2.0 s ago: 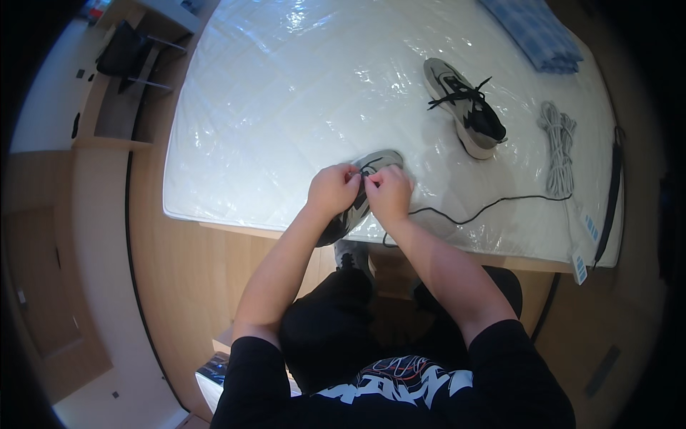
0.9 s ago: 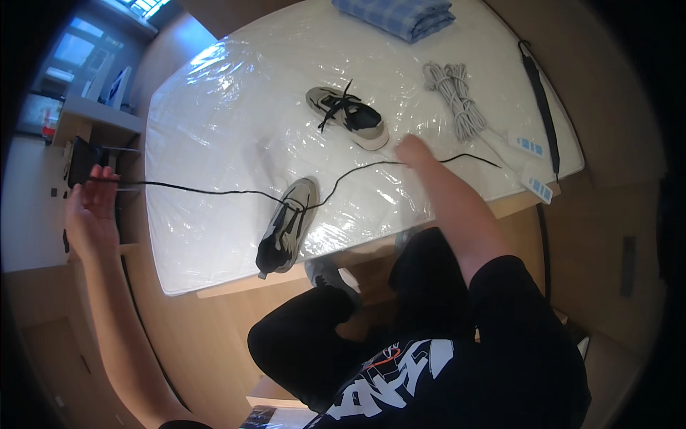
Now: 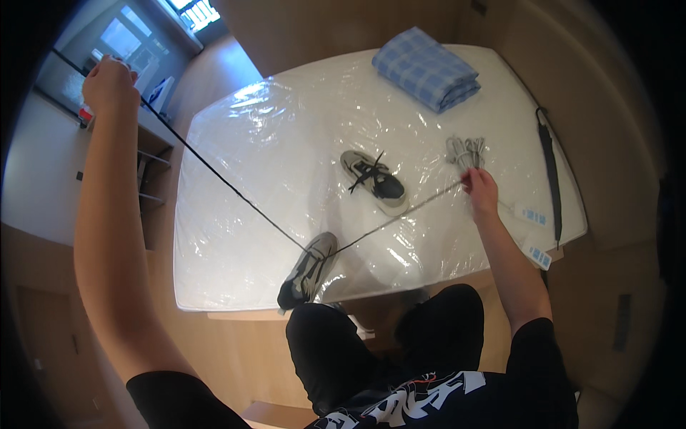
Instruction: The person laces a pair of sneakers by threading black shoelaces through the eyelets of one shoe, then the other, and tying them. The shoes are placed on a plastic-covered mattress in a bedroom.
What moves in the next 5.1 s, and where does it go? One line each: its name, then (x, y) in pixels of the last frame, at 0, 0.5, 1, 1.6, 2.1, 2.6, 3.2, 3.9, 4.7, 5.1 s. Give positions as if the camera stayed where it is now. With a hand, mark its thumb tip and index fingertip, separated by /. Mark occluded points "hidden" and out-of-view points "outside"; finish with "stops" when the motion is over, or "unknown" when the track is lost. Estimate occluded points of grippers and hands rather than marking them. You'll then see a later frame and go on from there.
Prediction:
gray and black sneaker: (308, 270) (308, 270) (308, 270) (308, 270) (308, 270) (308, 270) (308, 270) (308, 270) (318, 260) (325, 257)
black shoelace: (322, 254) (294, 234) (257, 249) (258, 260) (247, 250) (240, 244) (254, 244) (267, 237) (339, 259) (366, 239)
left hand: (107, 57)/(113, 58) (214, 55)/(220, 46) (200, 74)/(202, 64) (188, 90)/(196, 84) (150, 47)/(176, 37) (190, 54)/(214, 59) (216, 48)/(232, 65) (233, 19)/(273, 13) (322, 275)/(315, 270) (326, 274)/(326, 268)
right hand: (472, 170)/(467, 173) (295, 77)/(291, 80) (224, 110)/(255, 106) (183, 26)/(198, 29) (154, 37)/(181, 24) (181, 39)/(199, 41) (193, 30)/(211, 33) (208, 2)/outside (392, 194)/(387, 194) (339, 263)/(338, 261)

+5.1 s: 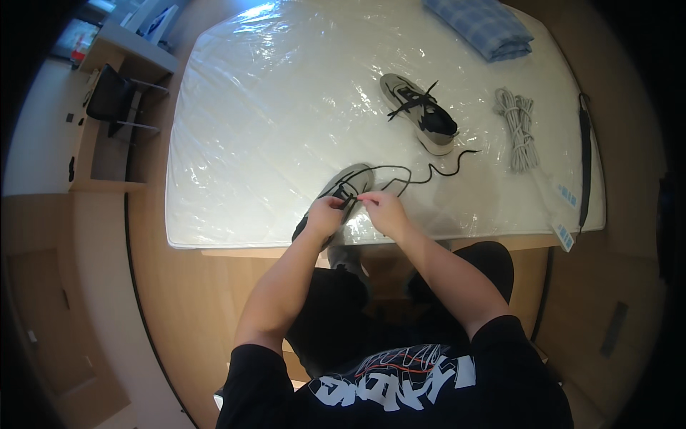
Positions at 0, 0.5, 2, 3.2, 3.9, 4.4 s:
gray and black sneaker: (344, 193) (341, 198) (330, 204) stops
black shoelace: (399, 178) (394, 180) (406, 202) (349, 185) (380, 187) (351, 189)
left hand: (343, 213)/(343, 205) (344, 213)/(343, 208) (175, 248)/(160, 278) (243, 261)/(234, 256) (331, 204)/(324, 192) (321, 209)/(323, 199)
right hand: (364, 201)/(362, 198) (355, 206)/(355, 205) (364, 197)/(360, 206) (389, 149)/(388, 142) (484, 116)/(476, 120) (334, 174)/(336, 172)

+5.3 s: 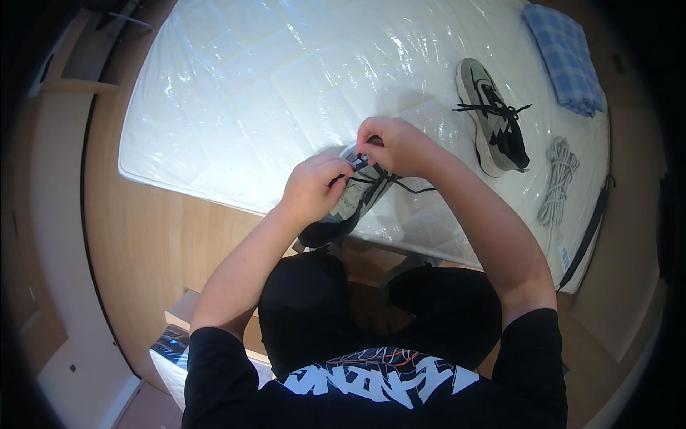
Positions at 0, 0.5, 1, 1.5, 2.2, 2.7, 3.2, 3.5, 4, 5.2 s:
gray and black sneaker: (357, 191) (356, 191) (368, 188) (354, 181) (356, 173) (366, 178) (363, 178) (364, 183) (358, 179) (361, 178)
black shoelace: (394, 181) (396, 180) (398, 182) (370, 145) (387, 173) (382, 210) (404, 225) (396, 210) (367, 191) (375, 169)
left hand: (341, 179)/(346, 173) (343, 180)/(347, 173) (353, 198)/(356, 191) (391, 262)/(392, 239) (335, 170)/(335, 164) (349, 162)/(362, 151) (347, 157)/(359, 151) (349, 174)/(356, 164) (344, 169)/(342, 164) (347, 194)/(334, 190)
right hand: (364, 152)/(363, 150) (366, 160)/(360, 154) (369, 162)/(366, 156) (382, 169)/(384, 164) (347, 228)/(354, 229) outside outside/(512, 428) (479, 374)/(490, 360) (369, 189)/(376, 187) (363, 213)/(373, 208)

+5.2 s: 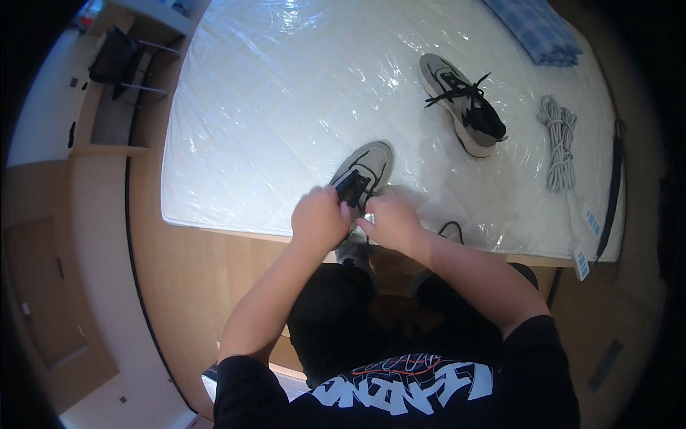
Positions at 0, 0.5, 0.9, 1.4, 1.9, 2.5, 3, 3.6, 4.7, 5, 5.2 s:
black shoelace: (369, 180) (382, 202) (373, 195) (359, 177) (369, 179) (369, 193) (371, 193) (375, 204) (375, 198) (395, 189) (412, 186)
left hand: (344, 205)/(333, 204) (361, 204)/(349, 209) (365, 207)/(358, 213) (362, 207)/(353, 214) (342, 204)/(334, 198) (343, 191)/(340, 186) (341, 194)/(338, 185) (336, 193)/(336, 184) (337, 182)/(336, 181) stops
right hand: (364, 220)/(374, 214) (355, 173)/(359, 180) (329, 152)/(330, 156) (367, 97)/(384, 108) (396, 167)/(396, 160) (374, 196)/(379, 196) (379, 204)/(383, 203) (390, 214)/(392, 207) (385, 204)/(390, 207) (420, 195)/(429, 197) (488, 189)/(497, 195)

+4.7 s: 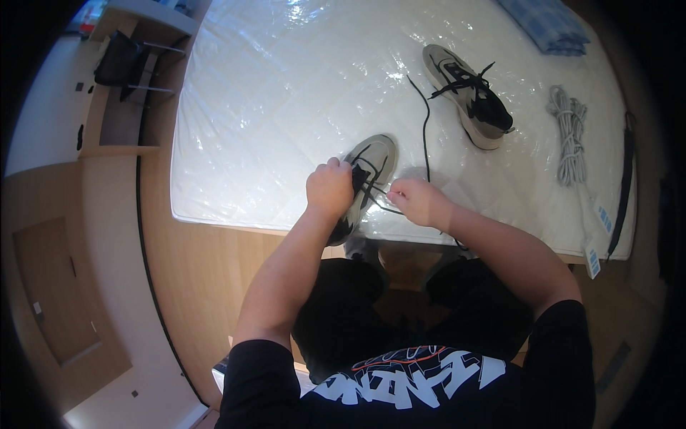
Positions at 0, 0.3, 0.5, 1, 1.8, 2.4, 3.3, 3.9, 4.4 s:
gray and black sneaker: (361, 182) (360, 185) (358, 186) (363, 186) (356, 177) (361, 192) (362, 191) (365, 219) (366, 193)
black shoelace: (381, 193) (398, 184) (413, 181) (408, 200) (463, 232) (391, 203) (428, 197) (392, 179) (390, 181)
left hand: (342, 178)/(342, 177) (342, 178)/(341, 176) (339, 179)/(339, 174) (345, 175)/(344, 172) (361, 198)/(344, 193) (364, 205)/(364, 199) (366, 201)/(364, 194) (269, 223)/(264, 222) (359, 200)/(351, 202)
right hand: (390, 199)/(396, 202) (424, 189)/(434, 191) (492, 183)/(502, 189) (523, 277)/(532, 284) unknown

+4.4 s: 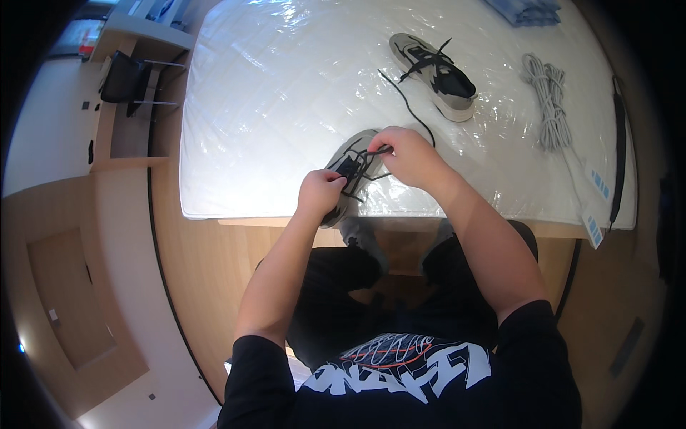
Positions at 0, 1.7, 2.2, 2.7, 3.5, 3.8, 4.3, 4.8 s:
black shoelace: (368, 159) (368, 165) (363, 171) (362, 167) (330, 181) (328, 183) (350, 176) (405, 169)
left hand: (343, 180)/(337, 183) (344, 184)/(339, 184) (344, 194)/(349, 186) (341, 191)/(346, 186) (263, 203)/(243, 212) (249, 209)/(234, 220) (362, 341)/(345, 334) (323, 189)/(324, 194)
right hand: (383, 151)/(375, 149) (383, 166)/(381, 167) (380, 167)/(377, 166) (373, 170)/(377, 169) (378, 171)/(374, 157) (379, 171)/(376, 162) (367, 138)/(371, 149) (636, 166)/(637, 174)

